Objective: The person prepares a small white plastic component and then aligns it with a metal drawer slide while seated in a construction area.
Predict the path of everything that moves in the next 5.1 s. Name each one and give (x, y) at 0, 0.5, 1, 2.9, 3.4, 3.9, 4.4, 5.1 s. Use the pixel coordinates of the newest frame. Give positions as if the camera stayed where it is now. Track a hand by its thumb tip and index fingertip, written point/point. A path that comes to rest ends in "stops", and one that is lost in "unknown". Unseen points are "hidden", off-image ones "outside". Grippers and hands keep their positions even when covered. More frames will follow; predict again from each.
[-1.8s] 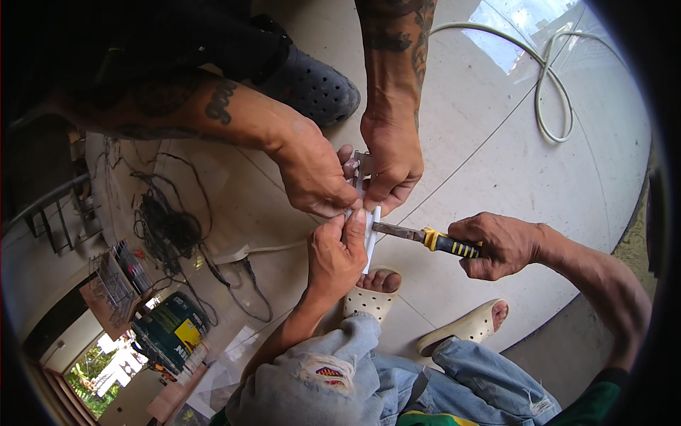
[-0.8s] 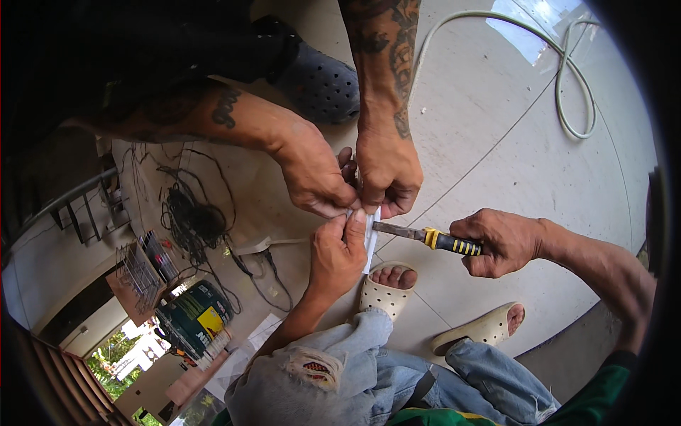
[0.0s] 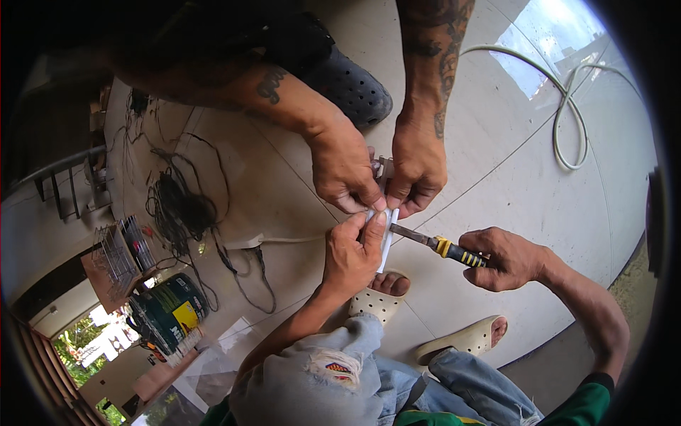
yellow and black pliers: (443, 247) (470, 259) (480, 250) (476, 252) (474, 264) (450, 289) (435, 291) (403, 281)
white plastic slide component: (386, 236) (390, 234) (392, 228) (381, 228) (382, 221) (375, 219) (373, 220) (371, 214)
left hand: (384, 215)/(376, 228) (385, 211)/(381, 228) (384, 203)/(398, 216) (331, 195)/(403, 215) (331, 184)/(405, 225) (319, 193)/(397, 206) (315, 200)/(395, 203) (382, 273)/(388, 212)
right hand: (476, 274)/(481, 263) (491, 291)/(489, 274) (487, 283)/(486, 264) (476, 277)/(482, 264) (476, 295)/(482, 287) (452, 350)/(463, 331) (437, 345)/(453, 326) (438, 316)/(406, 298)

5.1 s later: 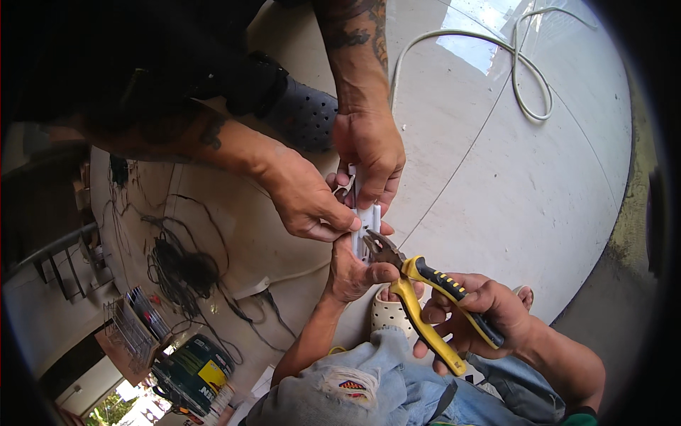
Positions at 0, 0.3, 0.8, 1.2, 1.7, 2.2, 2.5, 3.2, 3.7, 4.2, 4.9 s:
yellow and black pliers: (413, 279) (410, 273) (408, 257) (403, 255) (405, 255) (406, 255) (407, 253) (430, 261) (425, 259) (424, 251) (427, 254)
left hand: (390, 278)/(381, 220) (390, 268)/(385, 223) (382, 257)/(379, 220) (376, 255)/(375, 232) (376, 255)/(380, 231) (380, 251)/(380, 229) (381, 248)/(381, 228) (396, 253)/(382, 224) (393, 246)/(380, 223) (393, 239)/(384, 234) (397, 239)/(383, 222)
right hand: (457, 301)/(420, 295) (460, 295)/(423, 293) (463, 271)/(427, 275) (448, 271)/(421, 276) (434, 281)/(416, 289) (437, 280)/(424, 288) (443, 273)/(424, 284) (458, 313)/(462, 290) (447, 300)/(460, 282) (451, 287)/(457, 269) (454, 286)/(461, 277)

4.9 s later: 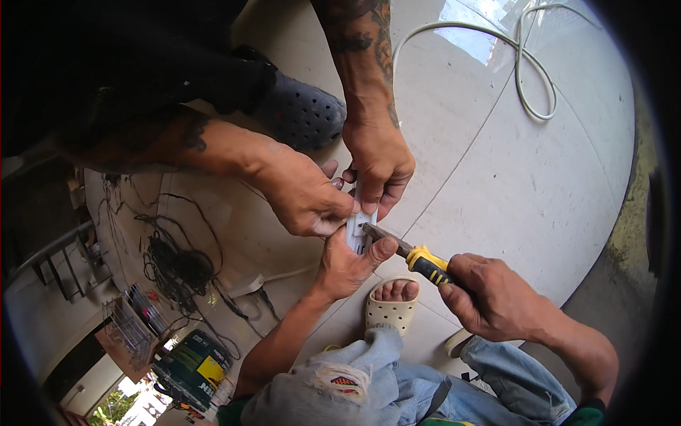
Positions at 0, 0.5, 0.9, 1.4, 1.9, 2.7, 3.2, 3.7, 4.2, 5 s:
yellow and black pliers: (421, 260) (406, 284) (412, 281) (417, 271) (428, 258) (423, 249) (420, 244) (420, 237) (421, 242) (423, 250)
left hand: (390, 243)/(376, 223) (390, 250)/(389, 235) (395, 252)/(386, 225) (393, 248)/(385, 221) (394, 245)/(388, 221) (394, 245)/(387, 223) (389, 241)/(383, 232) stops
right hand: (448, 294)/(455, 284) (410, 325)/(422, 320) (422, 321)/(426, 309) (430, 317)/(440, 308) (449, 311)/(458, 287) (456, 299)/(465, 278) (452, 290)/(459, 266) (449, 285)/(455, 253) (443, 290)/(456, 263) (439, 298)/(452, 270)

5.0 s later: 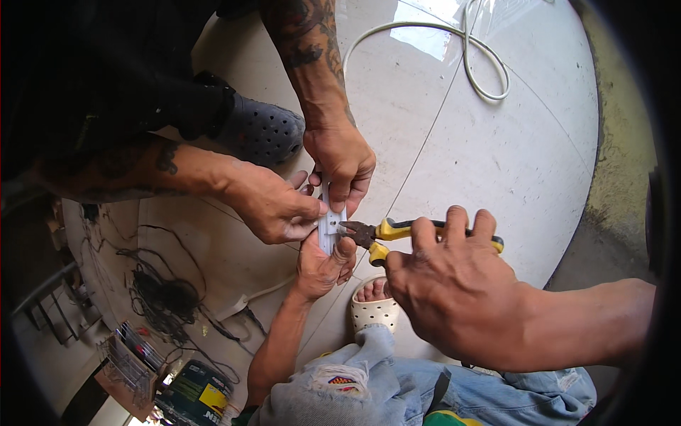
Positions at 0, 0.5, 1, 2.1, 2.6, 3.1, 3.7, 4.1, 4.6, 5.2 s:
yellow and black pliers: (386, 240) (470, 210) (465, 200) (464, 201) (261, 151) stops
white plastic slide component: (331, 225) (334, 240) (340, 237) (340, 238) (369, 210) (355, 170) stops
left hand: (347, 241)/(352, 233) (322, 235)/(346, 237) (327, 230)/(344, 239) (330, 242)/(349, 227) (328, 213)/(370, 222) (406, 193)/(427, 192) (355, 243)/(349, 237) (266, 309)/(261, 306) (265, 329)/(254, 315) (332, 280)/(294, 259)
right hand: (412, 284)/(422, 256) (464, 238)/(473, 228) (451, 230)/(457, 222) (455, 223)/(459, 217) (445, 210)/(456, 189) (491, 235)/(494, 210) (515, 200)/(519, 186) (463, 148)/(469, 144) (457, 173)/(460, 176) (438, 199)/(446, 207)

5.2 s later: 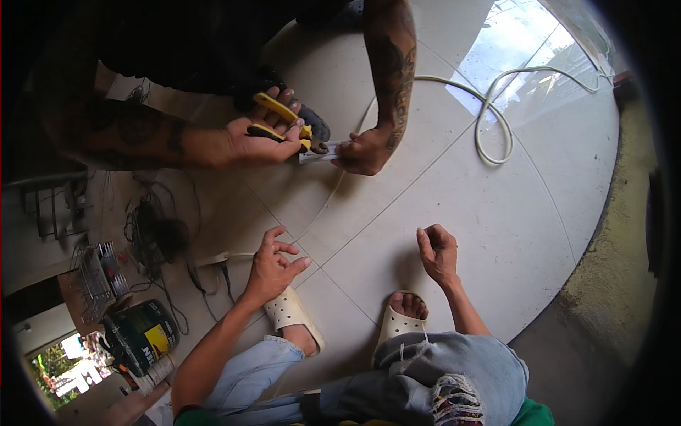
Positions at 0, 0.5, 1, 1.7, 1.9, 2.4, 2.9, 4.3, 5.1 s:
white plastic slide component: (320, 153) (320, 153) (320, 153) (326, 149) (328, 148) (332, 147) (339, 151) (328, 146) (326, 147)
left hand: (307, 260)/(284, 233) (302, 195)/(311, 202) (304, 158)/(311, 163) (310, 152)/(316, 154) stops

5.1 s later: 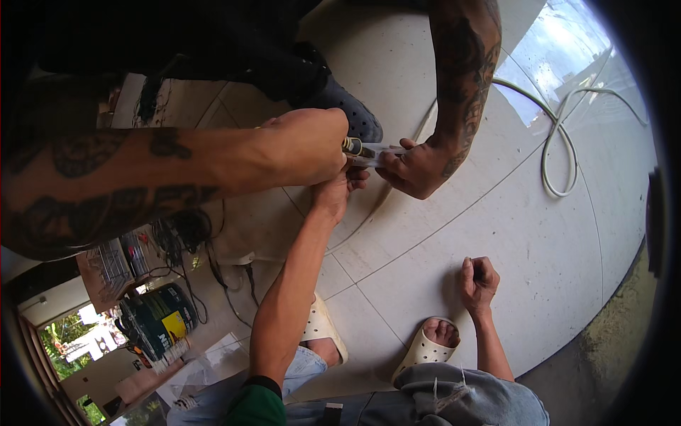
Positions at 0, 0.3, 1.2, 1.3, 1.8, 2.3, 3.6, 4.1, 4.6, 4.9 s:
white plastic slide component: (370, 155) (373, 153) (372, 155) (372, 155) (372, 155) (373, 155) (375, 157) (369, 151) (373, 167) (373, 179)
left hand: (351, 155)/(356, 153) (354, 153)/(358, 152) (354, 154)/(360, 154) (354, 154)/(360, 154) (352, 154)/(358, 154) (354, 157)/(361, 156) (349, 155)/(358, 158) (351, 151)/(356, 157) (360, 172)/(364, 168) (358, 187)/(359, 178)

